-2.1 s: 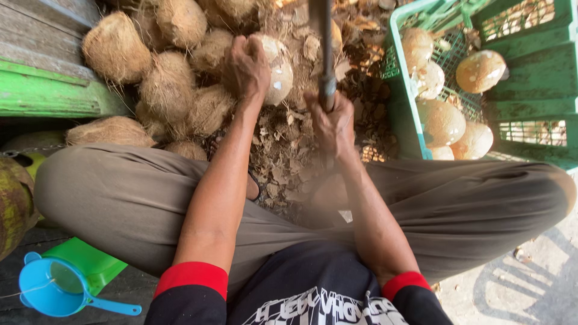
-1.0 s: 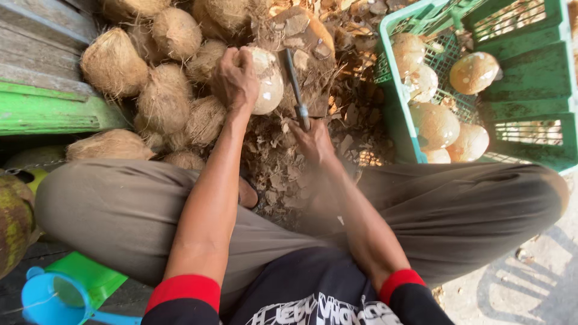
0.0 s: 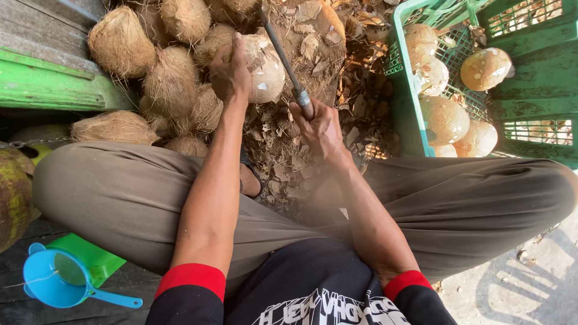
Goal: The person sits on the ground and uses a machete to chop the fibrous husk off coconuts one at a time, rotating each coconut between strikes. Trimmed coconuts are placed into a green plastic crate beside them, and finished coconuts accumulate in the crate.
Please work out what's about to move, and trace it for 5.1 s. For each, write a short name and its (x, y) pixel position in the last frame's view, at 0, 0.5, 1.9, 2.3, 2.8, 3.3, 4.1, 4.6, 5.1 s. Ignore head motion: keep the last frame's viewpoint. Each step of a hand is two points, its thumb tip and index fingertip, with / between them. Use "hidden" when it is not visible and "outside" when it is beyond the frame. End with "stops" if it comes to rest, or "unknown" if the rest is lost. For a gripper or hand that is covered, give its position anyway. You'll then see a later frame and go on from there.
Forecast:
machete with dark blade: (286, 65) (281, 73) (321, 50) (298, 77) (286, 88) (305, 76) (298, 79) (300, 83) (320, 62)
left hand: (238, 34)/(235, 50) (246, 37)/(233, 49) (248, 34)/(238, 46) (238, 33)/(228, 46) (235, 39)/(229, 47) (259, 36)/(248, 28) (253, 41)/(248, 52) (249, 30)/(247, 51) (248, 47)/(233, 50)
right hand: (295, 107)/(304, 123) (298, 105)/(297, 103) (299, 98)/(307, 113) (293, 111)/(299, 116) (282, 122)/(286, 128) (303, 114)/(307, 124) (303, 113)/(302, 117) (289, 120)/(293, 122) (306, 101)/(316, 107)

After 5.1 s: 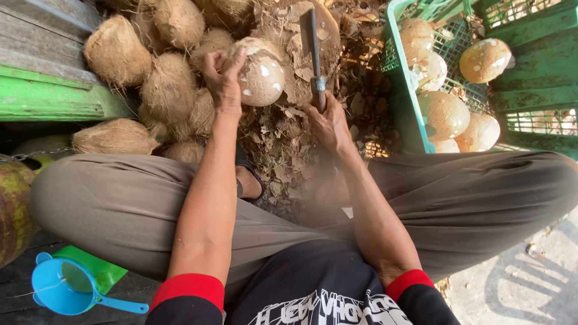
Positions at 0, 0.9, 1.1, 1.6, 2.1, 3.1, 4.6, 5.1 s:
partly shelled pale coconut: (256, 72) (263, 66) (264, 66) (266, 65) (274, 67) (271, 65) (263, 76) (258, 75)
machete with dark blade: (316, 61) (366, 43) (302, 59) (328, 44) (332, 48) (315, 59) (302, 65) (323, 52)
left hand: (244, 50)/(229, 54) (254, 29)/(251, 37) (257, 17)/(250, 26) (264, 26)/(259, 37) (276, 34)/(265, 34) (270, 26)/(264, 33) (263, 53)/(235, 54) (234, 39)/(244, 59)
right hand: (304, 101)/(314, 106) (322, 87)/(330, 110) (294, 95)/(308, 112) (305, 91)/(314, 107) (306, 94)/(312, 108) (305, 101)/(310, 113) (297, 107)/(304, 120) (308, 99)/(314, 111)

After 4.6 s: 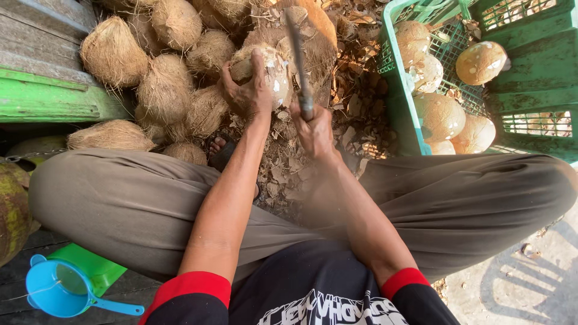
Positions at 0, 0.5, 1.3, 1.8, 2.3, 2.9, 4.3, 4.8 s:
partly shelled pale coconut: (260, 78) (255, 76) (252, 74) (253, 77) (252, 80) (240, 74) (257, 79) (253, 79)
machete with dark blade: (299, 67) (320, 54) (291, 59) (306, 59) (321, 54) (276, 76) (335, 52) (327, 57)
left hand: (260, 55)/(232, 56) (230, 41)/(241, 61) (227, 36)/(236, 58) (228, 41)/(236, 64) (227, 42)/(230, 53) (212, 38)/(220, 65) (263, 67)/(239, 48) (257, 65)/(231, 47)
right hand: (294, 109)/(301, 122) (305, 101)/(311, 113) (285, 106)/(295, 121) (291, 110)/(298, 122) (294, 104)/(300, 121) (282, 114)/(292, 122) (306, 99)/(313, 115) (298, 104)/(302, 115)

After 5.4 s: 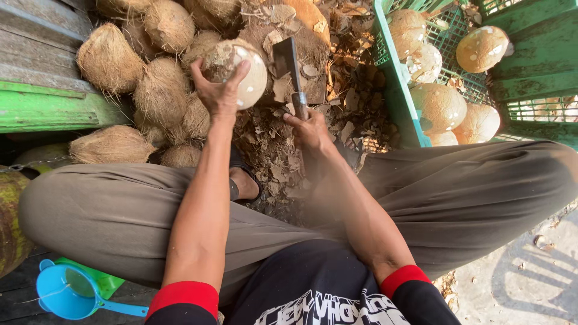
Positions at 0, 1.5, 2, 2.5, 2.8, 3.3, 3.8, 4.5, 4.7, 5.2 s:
partly shelled pale coconut: (237, 74) (248, 76) (255, 76) (252, 76) (248, 78) (248, 80) (255, 76) (252, 76) (250, 77) (246, 76)
machete with dark blade: (294, 79) (282, 71) (299, 66) (294, 70) (297, 64) (282, 78) (288, 73) (308, 55) (298, 71) (284, 82)
left hand: (246, 67)/(208, 58) (233, 38)/(231, 55) (240, 38)/(231, 49) (231, 26)/(222, 39) (243, 37)/(234, 40) (234, 49)/(234, 59) (255, 55)/(234, 52) (239, 44)/(233, 49) (235, 45)/(232, 49) (227, 40)/(225, 47)
right hand: (286, 115)/(292, 117) (281, 112)/(289, 127) (293, 106)/(297, 118) (290, 110)/(298, 122) (292, 111)/(297, 119) (283, 117)/(288, 128) (284, 117)/(292, 127) (293, 105)/(306, 122) (287, 105)/(293, 118) (285, 124)/(288, 121)

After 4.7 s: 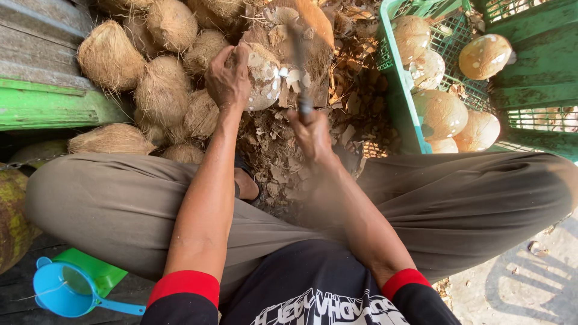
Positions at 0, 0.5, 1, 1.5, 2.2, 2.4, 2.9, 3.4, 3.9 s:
partly shelled pale coconut: (252, 78) (248, 77) (247, 75) (245, 77) stops
machete with dark blade: (301, 74) (286, 83) (288, 81) (284, 86) (305, 60) (283, 78) (278, 92) (277, 81) (308, 59)
left hand: (238, 45)/(235, 49) (230, 40)/(228, 47) (229, 37)/(234, 51) (218, 33)/(225, 45) (217, 26)/(218, 47) (220, 26)/(216, 44) (211, 34)/(215, 61) (209, 31)/(210, 31) (242, 42)/(223, 41)
right hand: (289, 107)/(294, 120) (285, 126)/(289, 123) (288, 124)/(293, 131) (281, 128)/(286, 128) (292, 110)/(300, 120) (281, 111)/(286, 120) (272, 130)/(276, 133) (277, 117)/(281, 123) (283, 107)/(291, 119)

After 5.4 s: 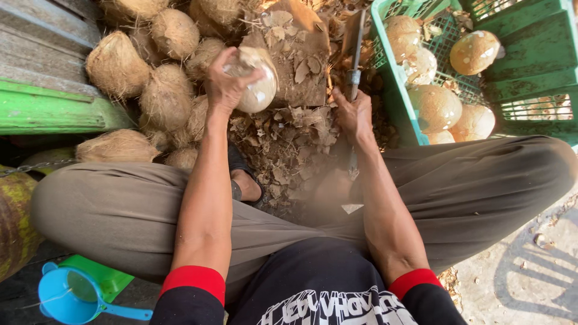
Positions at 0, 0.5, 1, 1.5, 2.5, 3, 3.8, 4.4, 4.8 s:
machete with dark blade: (357, 56) (326, 47) (323, 55) (285, 72) (286, 87) (291, 82) (290, 88) (294, 77) (315, 63)
left hand: (261, 72)/(243, 51) (240, 43)/(238, 59) (238, 46)/(237, 62) (239, 48)/(237, 67) (230, 51)/(226, 74) (238, 50)/(237, 66) (231, 42)/(230, 66) (237, 48)/(214, 48) (231, 48)/(215, 54)
right hand: (333, 87)/(335, 97) (313, 96)/(318, 102) (296, 96)/(307, 114) (284, 113)/(296, 126) (286, 121)/(293, 131) (288, 121)/(291, 127) (296, 126)/(298, 130) (294, 117)/(294, 121) (297, 101)/(304, 118)

